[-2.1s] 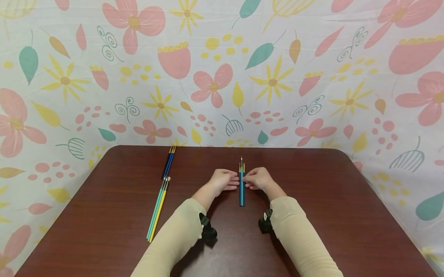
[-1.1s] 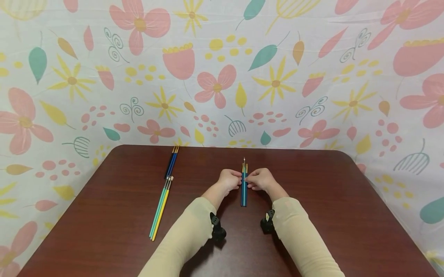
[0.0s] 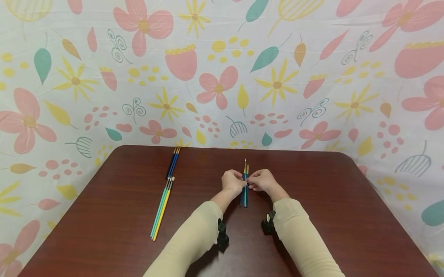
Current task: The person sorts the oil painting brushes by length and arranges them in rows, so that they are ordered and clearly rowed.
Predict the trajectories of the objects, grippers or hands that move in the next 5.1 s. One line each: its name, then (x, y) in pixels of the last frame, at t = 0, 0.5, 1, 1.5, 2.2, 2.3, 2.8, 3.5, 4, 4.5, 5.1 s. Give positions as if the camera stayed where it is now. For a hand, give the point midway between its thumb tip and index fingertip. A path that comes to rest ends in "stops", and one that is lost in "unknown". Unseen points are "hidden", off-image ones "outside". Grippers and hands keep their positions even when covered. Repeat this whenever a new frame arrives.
short blue paintbrush: (243, 185) (239, 184) (231, 180) (220, 175) (195, 165) (191, 164) (173, 160) stops
left hand: (252, 180) (248, 177) (240, 173) (229, 167) (203, 158) (198, 157) (180, 155) (173, 158) (175, 158) (175, 158) (178, 155)

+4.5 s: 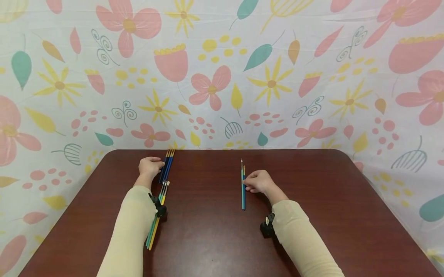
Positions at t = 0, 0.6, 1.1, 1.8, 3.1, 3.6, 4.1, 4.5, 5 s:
left hand: (169, 160) (173, 158) (192, 156) (228, 169) (248, 176) (249, 177) (246, 177) (245, 178) (249, 181)

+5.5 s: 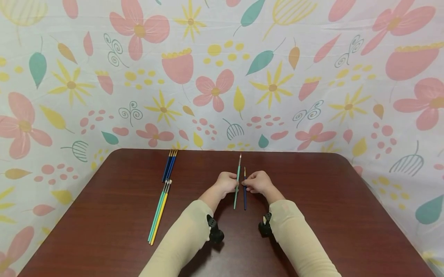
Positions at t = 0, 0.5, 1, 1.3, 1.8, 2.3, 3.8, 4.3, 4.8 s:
long mint green paintbrush: (238, 182) (230, 181) (219, 179) (210, 178) (193, 178) (174, 180) (155, 208) stops
left hand: (246, 179) (238, 176) (227, 172) (217, 170) (201, 169) (181, 170) (165, 201) stops

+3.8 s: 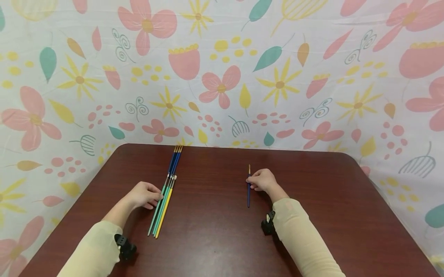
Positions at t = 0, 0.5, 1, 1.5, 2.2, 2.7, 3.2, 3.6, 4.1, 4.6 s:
short blue paintbrush: (249, 186) (248, 186) (248, 184) (239, 180) (215, 171) (198, 167) (190, 164) (185, 164) stops
right hand: (255, 180) (253, 183) (254, 181) (245, 175) (222, 164) (206, 161) (198, 158) (195, 158) stops

